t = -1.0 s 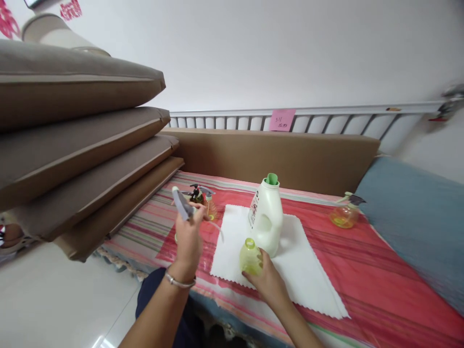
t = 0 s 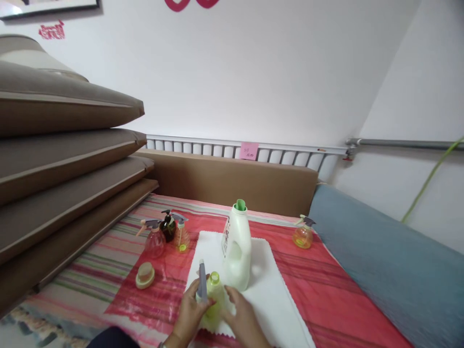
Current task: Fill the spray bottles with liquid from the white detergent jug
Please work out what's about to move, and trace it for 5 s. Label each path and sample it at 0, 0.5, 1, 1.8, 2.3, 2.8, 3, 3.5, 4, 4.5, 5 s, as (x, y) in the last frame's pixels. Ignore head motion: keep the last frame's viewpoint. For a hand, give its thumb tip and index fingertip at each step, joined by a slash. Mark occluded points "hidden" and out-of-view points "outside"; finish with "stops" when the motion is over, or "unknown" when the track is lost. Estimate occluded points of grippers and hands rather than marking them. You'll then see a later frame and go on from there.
white detergent jug: (236, 247) (239, 245) (282, 302) (288, 331) (284, 324) (284, 322) (286, 321) (282, 318) (281, 317) stops
yellow spray bottle: (214, 301) (216, 296) (214, 303) (219, 306) stops
gray trigger spray head: (203, 282) (202, 279) (203, 284) (210, 285) (212, 286) stops
left hand: (214, 296)/(210, 275) (214, 294)/(208, 278) (214, 299)/(210, 280) (219, 304)/(215, 288) (221, 305)/(217, 288) (222, 306)/(218, 289) stops
right hand: (223, 304)/(226, 282) (238, 241)/(238, 243) (283, 275)/(295, 288) (289, 309)/(314, 326) (287, 301)/(308, 314) (286, 299)/(306, 308) (288, 299)/(306, 311) (285, 296)/(299, 304) (283, 294)/(299, 302) (282, 294)/(298, 301) (280, 292)/(296, 298)

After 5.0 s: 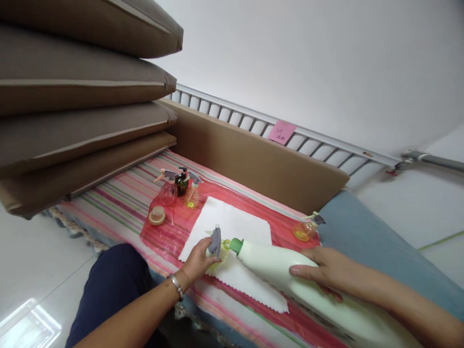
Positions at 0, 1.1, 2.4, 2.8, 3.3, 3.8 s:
white detergent jug: (300, 286) (304, 284) (305, 285) (306, 285) (304, 291) (288, 266)
left hand: (219, 259)/(219, 247) (220, 259)/(218, 244) (220, 259)/(219, 245) (220, 259)/(219, 242) (218, 255)/(217, 240) (216, 254)/(215, 237)
right hand: (290, 266)/(302, 275) (290, 267)/(306, 275) (291, 267)/(306, 275) (290, 267)/(306, 275) (289, 271)/(305, 285) (314, 244)/(310, 263)

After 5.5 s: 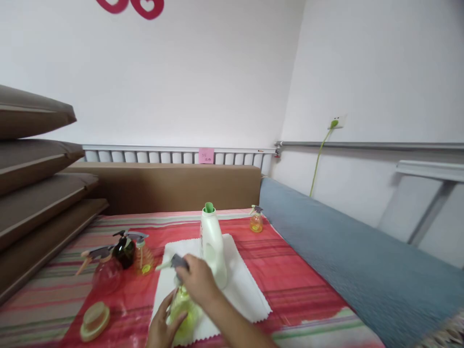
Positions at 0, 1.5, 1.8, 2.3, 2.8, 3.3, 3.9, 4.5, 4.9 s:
gray trigger spray head: (178, 264) (184, 275) (185, 276) (187, 278) (189, 277) (192, 280) (192, 279) (184, 287) (186, 288)
right hand: (183, 267)/(183, 269) (184, 279)/(184, 282) (185, 281)/(185, 285) (190, 296)/(187, 278) (187, 293)/(187, 282) (185, 294)/(187, 279) (184, 298)/(188, 284) (190, 291)/(170, 281) (185, 294)/(167, 276)

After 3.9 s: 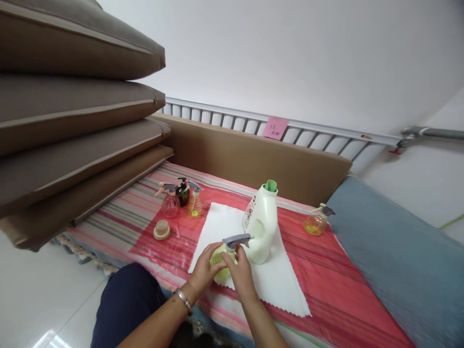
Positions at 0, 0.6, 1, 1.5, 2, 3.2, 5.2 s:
yellow spray bottle: (221, 264) (222, 264) (222, 263) (223, 262) (226, 266) (225, 263) (359, 261)
gray trigger spray head: (236, 241) (231, 244) (232, 246) (243, 259) (248, 263) (241, 251) (371, 242)
right hand: (226, 252)/(230, 242) (236, 251)/(219, 234) (230, 250)/(216, 228) (224, 247)/(223, 235) (223, 239)/(224, 230) (236, 235)/(238, 234) (374, 247)/(376, 244)

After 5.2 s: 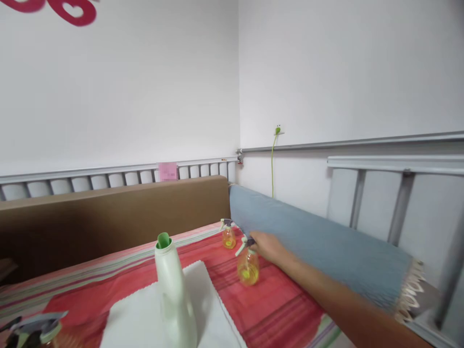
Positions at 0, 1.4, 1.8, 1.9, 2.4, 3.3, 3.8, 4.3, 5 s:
yellow spray bottle: (248, 267) (236, 251) stops
gray trigger spray head: (247, 243) (234, 233) stops
yellow spray bottle: (51, 341) (51, 341) (51, 341) (51, 341) outside outside outside outside outside
gray trigger spray head: (45, 321) (45, 321) (45, 321) (45, 321) (39, 335) outside outside outside outside

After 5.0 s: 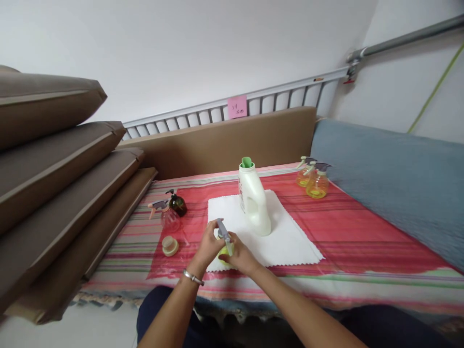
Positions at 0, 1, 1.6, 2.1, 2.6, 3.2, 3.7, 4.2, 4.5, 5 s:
white detergent jug: (253, 198) (253, 198) (253, 198) (253, 198) (253, 198) (251, 203) (288, 233) (276, 264) (274, 256) (281, 248)
yellow spray bottle: (225, 253) (227, 248) (225, 246) (226, 247) (225, 244) (230, 247) (231, 246) (234, 248) stops
gray trigger spray head: (223, 232) (215, 221) (202, 235) (211, 229) stops
left hand: (229, 238)/(226, 222) (228, 228)/(224, 223) (211, 235)/(209, 239) (212, 239)/(213, 231) (233, 243)/(225, 232) (235, 250)/(226, 234) (238, 251)/(228, 235) (241, 253)/(230, 235) stops
right hand: (222, 257)/(223, 234) (221, 257)/(225, 234) (223, 257)/(226, 233) (225, 258)/(228, 234) (230, 257)/(227, 237) (253, 202)/(254, 206) (293, 219)/(309, 226) (291, 247)/(309, 264) (283, 246)/(305, 253) (286, 239)/(303, 242)

